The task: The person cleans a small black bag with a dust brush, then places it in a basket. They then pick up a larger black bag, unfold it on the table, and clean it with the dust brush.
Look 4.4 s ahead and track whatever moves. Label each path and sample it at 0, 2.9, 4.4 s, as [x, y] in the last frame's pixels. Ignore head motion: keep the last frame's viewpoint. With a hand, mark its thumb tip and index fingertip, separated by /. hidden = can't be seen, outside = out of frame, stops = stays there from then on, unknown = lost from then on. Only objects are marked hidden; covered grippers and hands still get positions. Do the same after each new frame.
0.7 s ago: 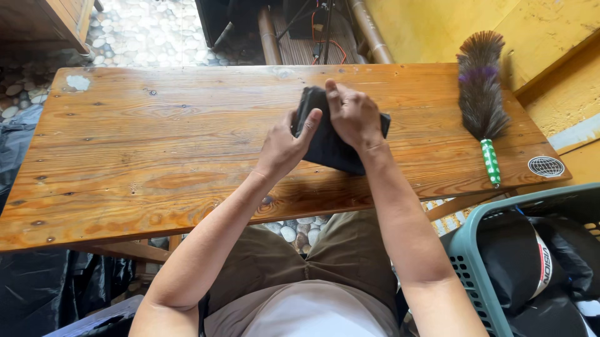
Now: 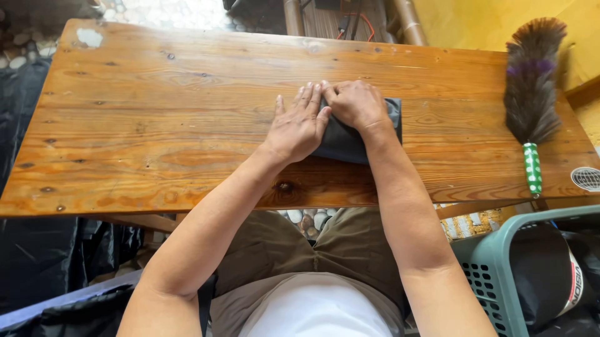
folded black fabric cover: [349, 136] [352, 112] [382, 115]
black VISION pouch with blue zipper: hidden outside [222, 102]
left hand: [329, 109]/[319, 88] [8, 300]/[11, 281] [282, 67]/[274, 57]
right hand: [324, 84]/[328, 95] [327, 64]/[340, 82] [369, 85]/[374, 84]

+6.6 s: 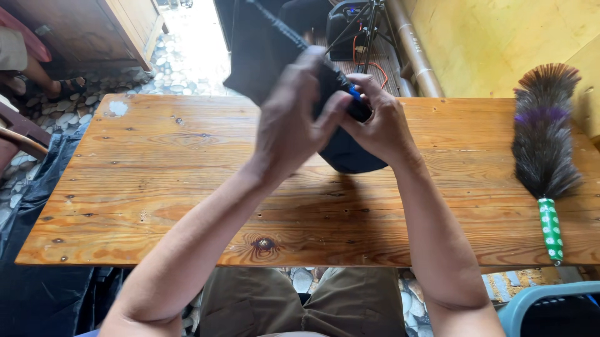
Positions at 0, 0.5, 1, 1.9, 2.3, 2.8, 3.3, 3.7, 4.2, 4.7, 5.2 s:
folded black fabric cover: [352, 148] [328, 148] [322, 158] hidden hidden hidden hidden hidden hidden hidden hidden
black VISION pouch with blue zipper: [272, 61] [293, 59] [308, 77] [333, 132] [331, 131] [325, 124] [287, 95] [289, 94] [308, 115] [308, 195] [313, 197]
left hand: [347, 96]/[320, 49] [306, 125]/[293, 95] [312, 140]/[304, 118] [314, 174]/[302, 150] [314, 173]/[301, 152] [311, 160]/[300, 148] [301, 130]/[292, 124] [306, 128]/[308, 121] [325, 179]/[341, 169] [305, 171]/[312, 153] [306, 176]/[305, 159]
right hand: [338, 108]/[345, 80] [334, 108]/[346, 87] [349, 139]/[340, 93] [348, 179]/[350, 140] [334, 177]/[338, 141] [326, 166]/[336, 143] [309, 153]/[316, 124] [320, 135]/[337, 106] [343, 119]/[347, 96] [336, 167]/[319, 131] [334, 173]/[333, 158]

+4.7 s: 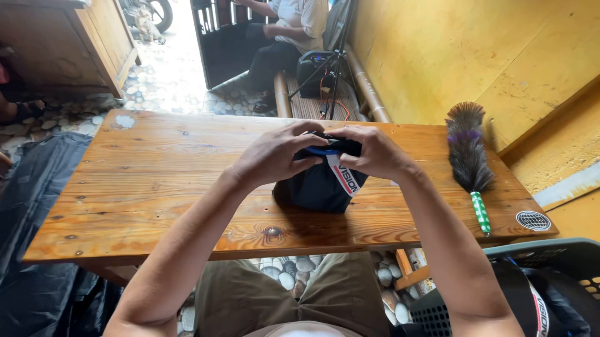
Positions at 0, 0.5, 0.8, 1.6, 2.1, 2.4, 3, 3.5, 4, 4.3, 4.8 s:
left hand: [318, 159]/[324, 146] [315, 166]/[314, 154] [315, 163]/[312, 157] [313, 162]/[313, 152] [313, 159]/[313, 155] [314, 158]/[314, 156] [314, 162]/[310, 150] [314, 156]/[303, 156] [312, 158]/[304, 154] [311, 158]/[311, 147] [312, 158]/[308, 153]
right hand: [338, 159]/[325, 133] [335, 164]/[335, 153] [336, 165]/[338, 162] [334, 161]/[331, 157] [334, 157]/[334, 151] [337, 157]/[342, 154] [338, 155]/[342, 153] [337, 156]/[341, 155] [330, 157]/[344, 156] [328, 158]/[342, 157] [324, 155]/[321, 142]

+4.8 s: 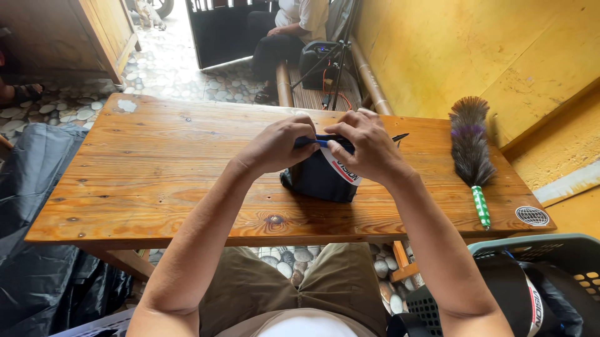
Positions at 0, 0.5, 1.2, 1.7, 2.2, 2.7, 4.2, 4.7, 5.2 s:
left hand: [317, 147]/[313, 142] [313, 149]/[311, 133] [315, 141]/[316, 136] [313, 149]/[311, 133] [317, 149]/[312, 137] [316, 151]/[312, 141] [325, 148]/[320, 133] stops
right hand: [328, 144]/[326, 132] [327, 144]/[327, 145] [328, 145]/[326, 143] [324, 145]/[323, 142] [323, 144]/[319, 135] [284, 152]/[289, 142] [290, 145]/[298, 138] [290, 141]/[295, 134] [287, 139]/[284, 137]

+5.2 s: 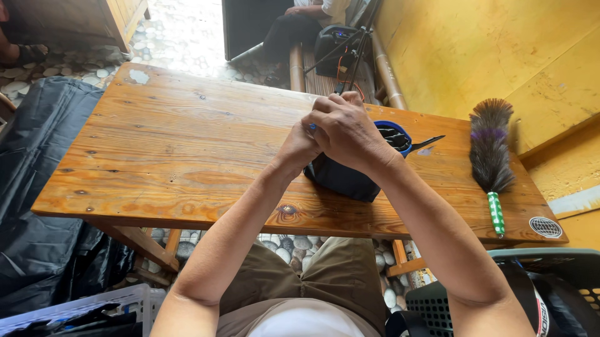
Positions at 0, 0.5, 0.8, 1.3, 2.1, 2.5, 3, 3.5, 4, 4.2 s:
black VISION pouch with blue zipper: [349, 168] [350, 166] [353, 164] [355, 163] [339, 159] [336, 160] stops
left hand: [344, 138]/[340, 122] [341, 136]/[338, 119] [338, 137]/[337, 125] [330, 132]/[334, 126] [312, 120]/[320, 123] [328, 136]/[329, 116] [335, 143]/[333, 133] [336, 141]/[337, 129] [333, 142]/[330, 133] [332, 140]/[330, 136]
right hand: [311, 127]/[308, 125] [320, 115]/[321, 114] [327, 118]/[319, 104] [337, 118]/[329, 104] [346, 135]/[350, 113] [350, 142]/[349, 134] [350, 141]/[348, 137] [343, 140]/[345, 133] [342, 141]/[342, 138] [345, 141]/[345, 139]

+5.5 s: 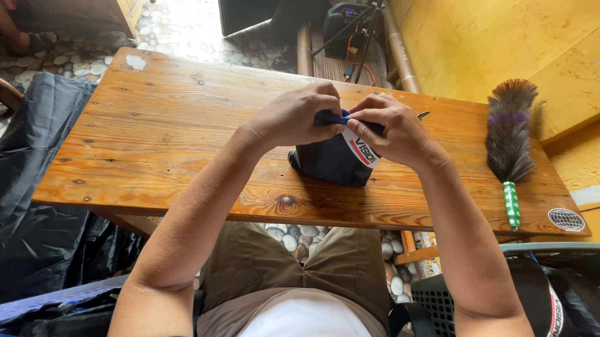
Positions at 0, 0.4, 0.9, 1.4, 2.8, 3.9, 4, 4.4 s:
left hand: [337, 129]/[335, 118] [334, 128]/[334, 120] [335, 119]/[343, 109] [340, 122]/[342, 111] [312, 99]/[318, 102] [344, 122]/[341, 108] [343, 120]/[340, 108] [333, 120]/[331, 118]
right hand: [349, 124]/[348, 124] [345, 127]/[344, 113] [346, 122]/[345, 116] [345, 125]/[345, 118] [345, 126]/[342, 117] [344, 125]/[343, 112] [347, 125]/[341, 112] [307, 111]/[315, 112]

